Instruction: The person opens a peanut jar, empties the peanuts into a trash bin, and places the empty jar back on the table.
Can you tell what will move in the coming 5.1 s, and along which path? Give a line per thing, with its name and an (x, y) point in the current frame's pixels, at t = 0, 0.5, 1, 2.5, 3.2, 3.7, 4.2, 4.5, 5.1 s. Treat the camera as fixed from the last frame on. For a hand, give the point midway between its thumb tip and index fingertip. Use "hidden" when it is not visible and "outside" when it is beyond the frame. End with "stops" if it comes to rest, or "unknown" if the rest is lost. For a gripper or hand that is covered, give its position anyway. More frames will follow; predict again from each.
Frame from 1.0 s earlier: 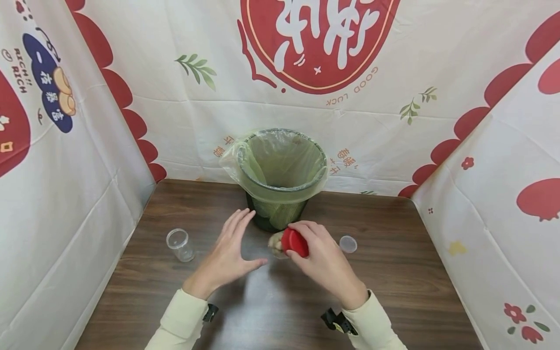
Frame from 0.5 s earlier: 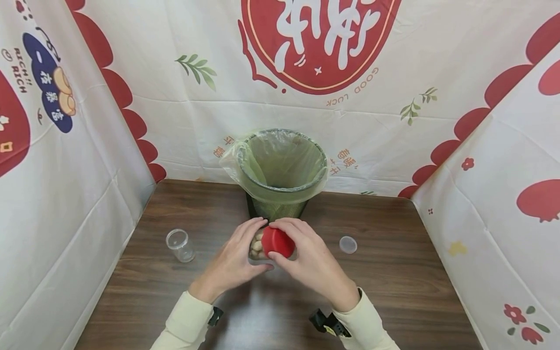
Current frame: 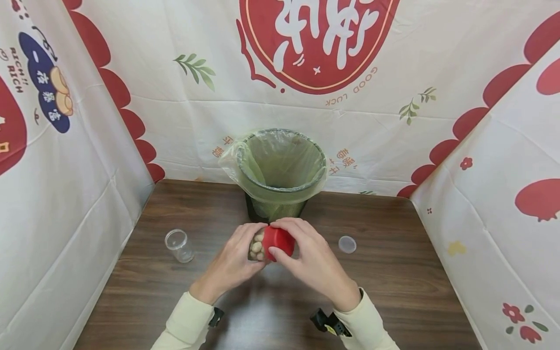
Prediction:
left hand: (276, 243) (270, 236) (273, 236) (272, 234) stops
right hand: (281, 238) (284, 234) (285, 235) (285, 235) (288, 232) (286, 237) (289, 229) stops

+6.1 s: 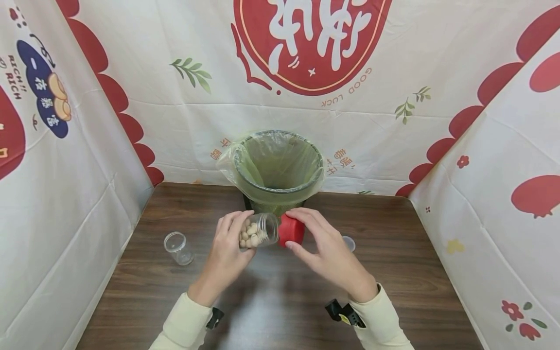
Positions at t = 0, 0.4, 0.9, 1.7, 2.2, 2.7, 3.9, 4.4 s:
clear plastic peanut jar: (258, 231) (248, 220) (234, 213) (231, 212) (228, 211) (223, 206) (216, 146) (245, 138)
red jar lid: (291, 230) (313, 216) (352, 199) (365, 227) (365, 241) (367, 246) stops
left hand: (261, 229) (256, 220) (246, 212) (243, 211) (240, 211) (235, 204) (227, 147) (251, 137)
right hand: (295, 230) (319, 215) (359, 198) (374, 227) (376, 240) (374, 237) (344, 159) (326, 146)

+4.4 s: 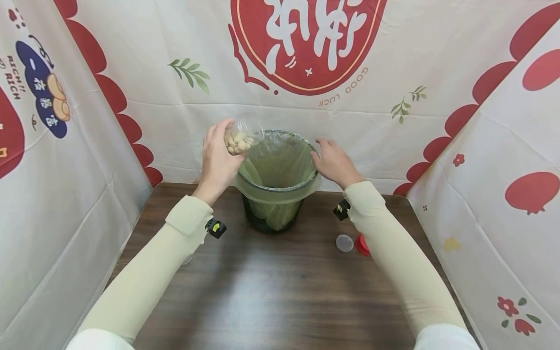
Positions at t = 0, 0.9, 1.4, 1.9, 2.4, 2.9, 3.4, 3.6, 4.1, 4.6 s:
clear plastic peanut jar: (242, 137) (250, 137) (255, 133) (256, 133) (255, 133) (255, 138) (256, 138) (255, 134) (259, 120) (260, 125)
left hand: (249, 137) (251, 136) (253, 128) (255, 124) (256, 123) (255, 128) (258, 127) (257, 123) (260, 112) (260, 119)

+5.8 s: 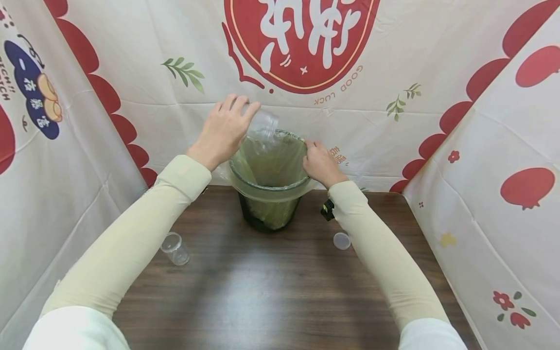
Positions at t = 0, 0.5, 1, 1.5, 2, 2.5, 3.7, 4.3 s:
clear plastic peanut jar: (262, 122) (258, 143) (259, 140) (257, 138) (255, 135) (247, 125) (222, 198) (209, 237)
left hand: (260, 117) (259, 134) (260, 132) (257, 129) (253, 125) (249, 125) (235, 200) (223, 236)
right hand: (315, 147) (315, 147) (315, 147) (315, 144) (323, 140) (334, 143) (337, 198) (329, 216)

